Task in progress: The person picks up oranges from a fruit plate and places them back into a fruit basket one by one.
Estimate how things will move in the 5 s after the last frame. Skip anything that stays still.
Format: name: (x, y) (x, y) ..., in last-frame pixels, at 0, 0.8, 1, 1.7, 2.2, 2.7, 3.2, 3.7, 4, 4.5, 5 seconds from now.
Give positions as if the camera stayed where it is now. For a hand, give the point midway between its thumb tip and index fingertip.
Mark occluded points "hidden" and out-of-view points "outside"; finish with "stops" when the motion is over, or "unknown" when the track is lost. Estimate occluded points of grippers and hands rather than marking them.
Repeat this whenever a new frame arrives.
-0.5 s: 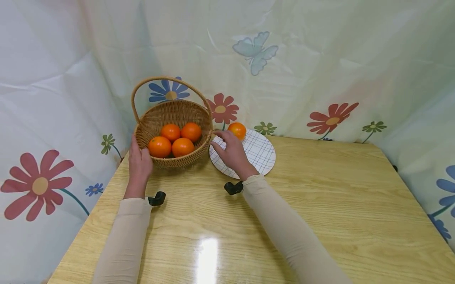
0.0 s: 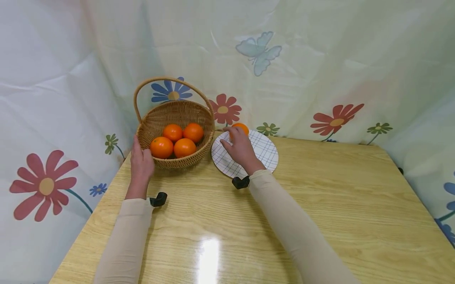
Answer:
orange: (240, 130) (237, 133) (237, 133) (237, 133) (237, 137) (240, 141) (239, 145) (235, 144) (234, 143) (228, 140) (219, 135)
right hand: (231, 135) (241, 133) (242, 133) (242, 133) (242, 137) (245, 142) (244, 146) (242, 147) (240, 145) (234, 142) (226, 138)

